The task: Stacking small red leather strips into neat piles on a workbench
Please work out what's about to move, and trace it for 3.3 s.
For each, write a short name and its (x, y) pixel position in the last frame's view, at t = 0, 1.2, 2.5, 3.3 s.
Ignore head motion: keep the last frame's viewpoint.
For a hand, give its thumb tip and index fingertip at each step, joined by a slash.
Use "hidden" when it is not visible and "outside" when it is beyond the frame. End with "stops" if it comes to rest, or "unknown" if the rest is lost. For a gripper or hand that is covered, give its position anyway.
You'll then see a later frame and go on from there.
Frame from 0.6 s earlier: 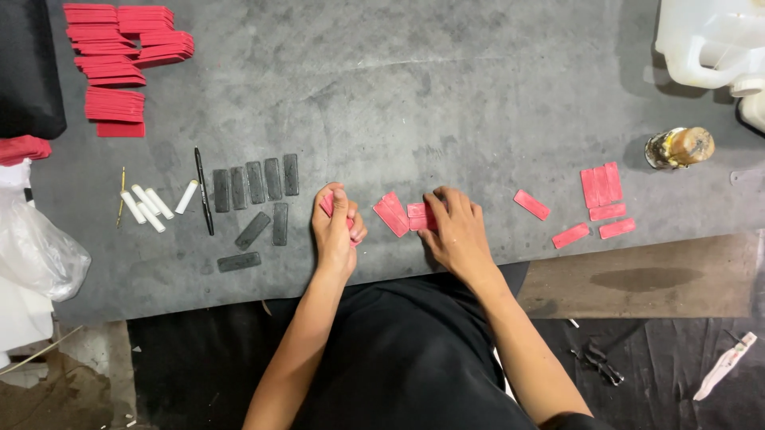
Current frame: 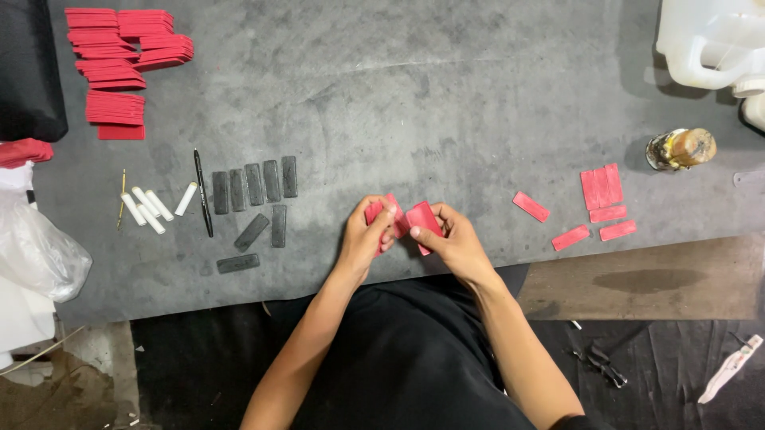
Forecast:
stack of red leather strips: (377, 222) (350, 223) (417, 230) (442, 242)
single red leather strip: (531, 207) (531, 207) (529, 217) (598, 235)
left hand: (392, 209)/(391, 208) (350, 196)/(351, 190) (417, 191)/(430, 202) (451, 211)/(451, 221)
right hand: (410, 231)/(418, 220) (399, 225)/(397, 209) (518, 229)/(529, 208) (572, 237)/(575, 239)

